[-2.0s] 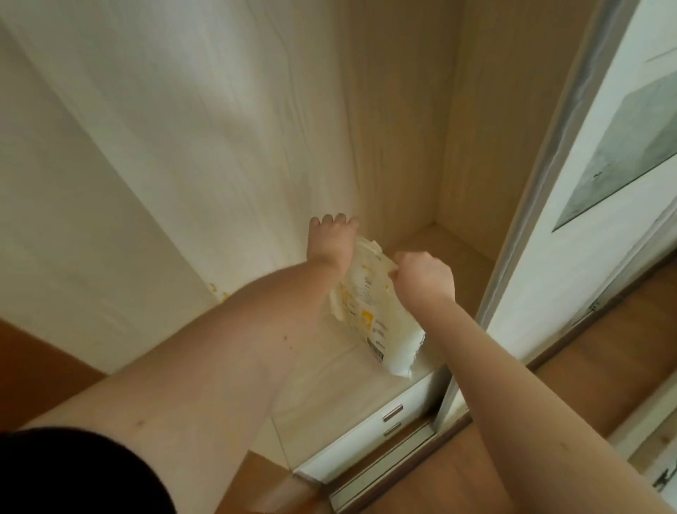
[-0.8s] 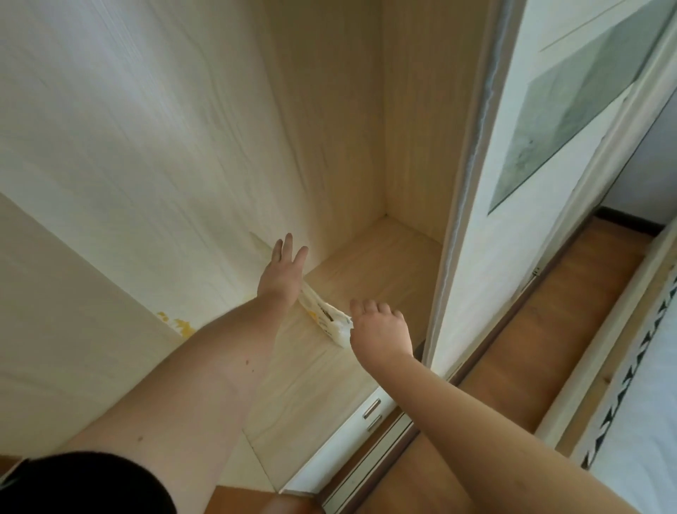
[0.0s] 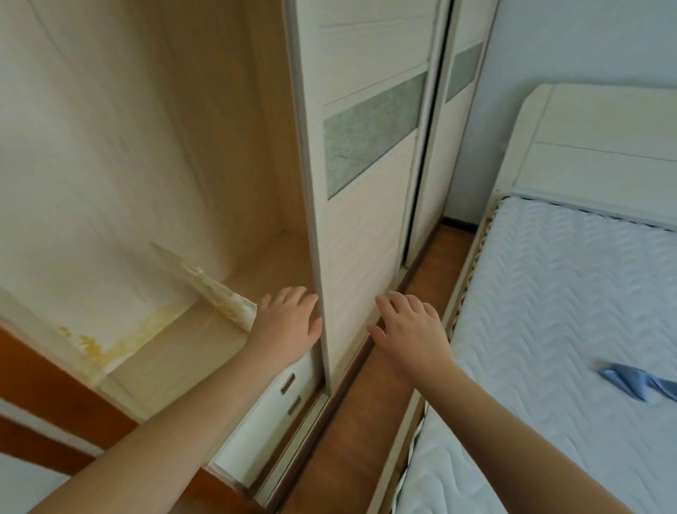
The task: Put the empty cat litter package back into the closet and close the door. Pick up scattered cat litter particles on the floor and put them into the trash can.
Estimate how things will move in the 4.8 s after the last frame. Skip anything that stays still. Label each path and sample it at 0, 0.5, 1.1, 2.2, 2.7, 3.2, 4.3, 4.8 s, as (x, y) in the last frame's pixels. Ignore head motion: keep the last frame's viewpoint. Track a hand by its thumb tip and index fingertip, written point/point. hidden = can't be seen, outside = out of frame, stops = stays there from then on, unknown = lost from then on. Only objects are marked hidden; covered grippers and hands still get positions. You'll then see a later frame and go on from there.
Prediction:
left hand: (320, 314)/(316, 291) (364, 363)/(374, 331) outside unknown
right hand: (369, 324)/(380, 300) (411, 395)/(429, 364) outside unknown

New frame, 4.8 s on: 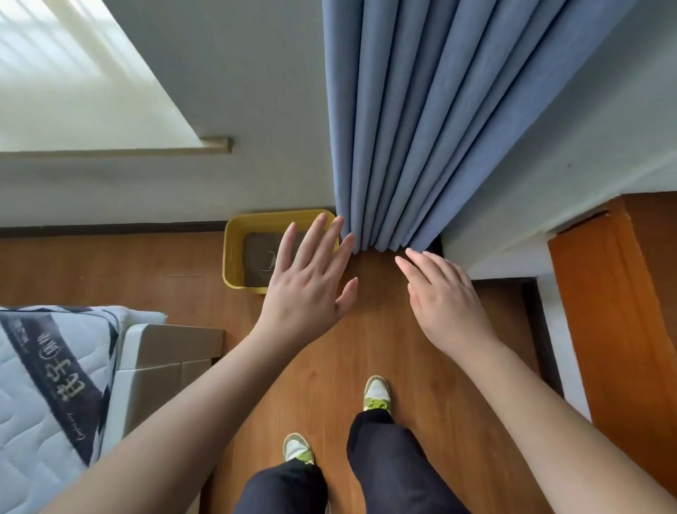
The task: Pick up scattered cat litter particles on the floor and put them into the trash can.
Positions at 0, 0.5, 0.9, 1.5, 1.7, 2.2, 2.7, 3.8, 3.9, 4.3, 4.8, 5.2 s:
left hand: (355, 276)/(345, 235) (352, 288)/(351, 268) (365, 293)/(366, 277) (346, 298)/(351, 288) (332, 294)/(340, 289) (311, 296)/(320, 294) (310, 304)/(320, 299) (303, 308)/(314, 304) (301, 306)/(316, 304) (300, 307)/(316, 307) (289, 307)/(308, 303) (290, 305)/(308, 302)
right hand: (417, 287)/(404, 261) (395, 259)/(388, 243) (399, 279)/(396, 266) (375, 294)/(371, 282) (365, 296)/(362, 284) (344, 302)/(342, 292) (334, 296)/(336, 293) (317, 304)/(317, 305) (313, 310)/(313, 310) (326, 295)/(325, 294) (318, 293)/(320, 293) (316, 294)/(317, 296)

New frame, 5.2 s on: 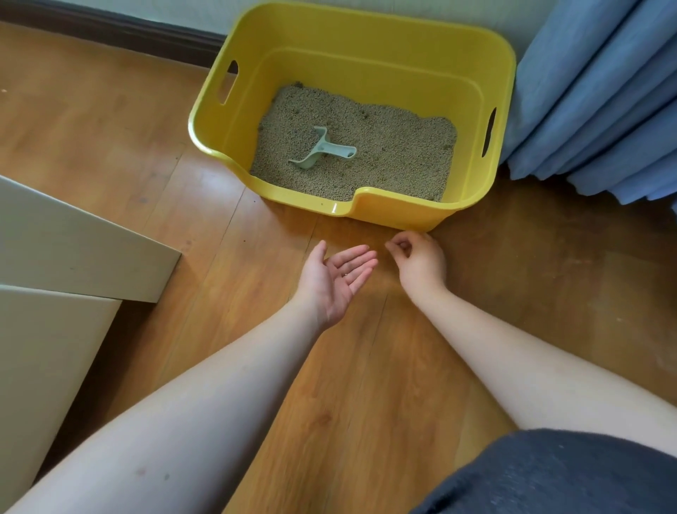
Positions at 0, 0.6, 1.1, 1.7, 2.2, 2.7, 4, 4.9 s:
handful of cat litter particles: hidden hidden hidden hidden (330, 275) (320, 286) (491, 318) (462, 291)
left hand: (325, 244)/(369, 252) (341, 247)/(381, 257) (326, 251)/(364, 259) (340, 249)/(373, 257) (325, 253)/(356, 255) (309, 263)/(342, 264) (479, 294)/(518, 304) (449, 272)/(486, 276)
right hand: (390, 243)/(391, 247) (409, 248)/(407, 249) (394, 255)/(398, 251) (354, 265)/(352, 267) (394, 247)/(399, 238) (395, 236)/(398, 239) (592, 358)/(579, 353) (537, 313)/(534, 314)

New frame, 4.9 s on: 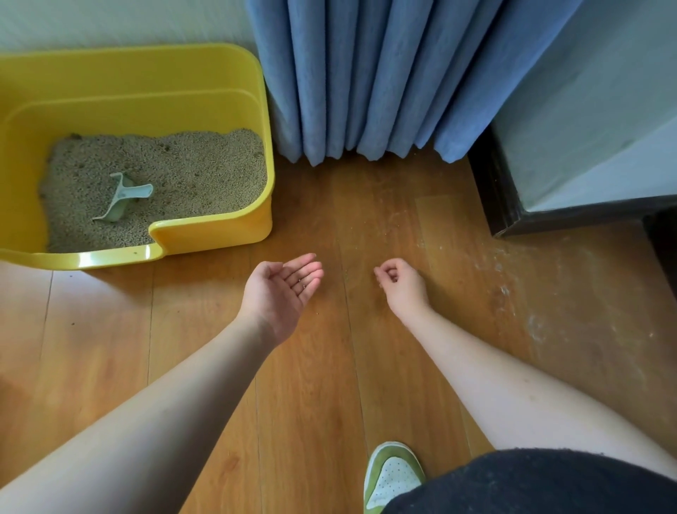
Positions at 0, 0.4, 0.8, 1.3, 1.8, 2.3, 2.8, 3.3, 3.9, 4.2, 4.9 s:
handful of cat litter particles: (301, 281) (298, 287) (290, 286) (284, 287) (295, 286) (286, 287) (289, 284) (281, 287) (271, 282) (284, 279) (300, 278)
left hand: (283, 268)/(316, 259) (282, 273)/(314, 264) (274, 273)/(307, 264) (266, 274)/(297, 263) (278, 274)/(311, 264) (268, 275)/(301, 264) (271, 272)/(304, 262) (263, 276)/(296, 265) (253, 271)/(286, 259) (265, 268)/(298, 256) (285, 269)/(317, 256)
right hand: (380, 270)/(380, 272) (375, 277)/(370, 265) (362, 268)/(363, 265) (360, 264)/(361, 265) (378, 262)/(379, 272) (343, 282)/(347, 276) (348, 272)/(353, 274) (367, 261)/(356, 259) (337, 274)/(340, 273) (362, 246)/(357, 249) (363, 262)/(365, 271)

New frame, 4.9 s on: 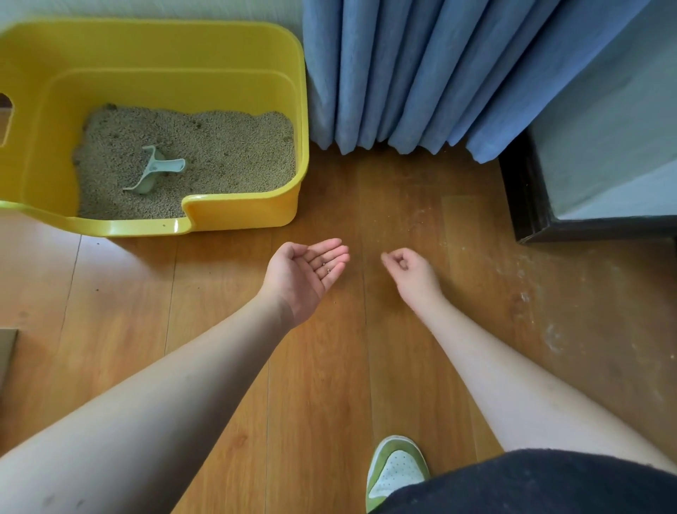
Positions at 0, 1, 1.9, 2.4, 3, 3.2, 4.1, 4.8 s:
handful of cat litter particles: (324, 265) (307, 267) (315, 248) hidden hidden hidden hidden hidden
left hand: (309, 254)/(342, 244) (290, 255)/(323, 244) (298, 237)/(335, 223) unknown
right hand: (386, 255)/(386, 264) (366, 251)/(369, 252) (388, 196)/(359, 198) unknown

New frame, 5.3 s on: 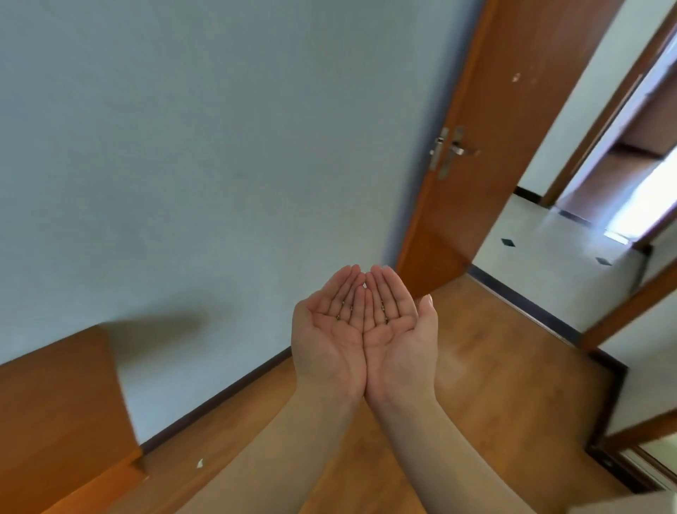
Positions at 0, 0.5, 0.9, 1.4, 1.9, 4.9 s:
handful of cat litter particles: (355, 306) (452, 258) (413, 218) (394, 181) (384, 178) hidden
left hand: (324, 294)/(352, 272) (430, 246)/(448, 234) (396, 209)/(408, 201) (383, 169)/(389, 166) (373, 175)/(376, 169) (325, 318)/(325, 316)
right hand: (420, 295)/(378, 272) (501, 254)/(466, 235) (449, 212)/(424, 201) (423, 175)/(401, 167) (403, 171)/(384, 167) unknown

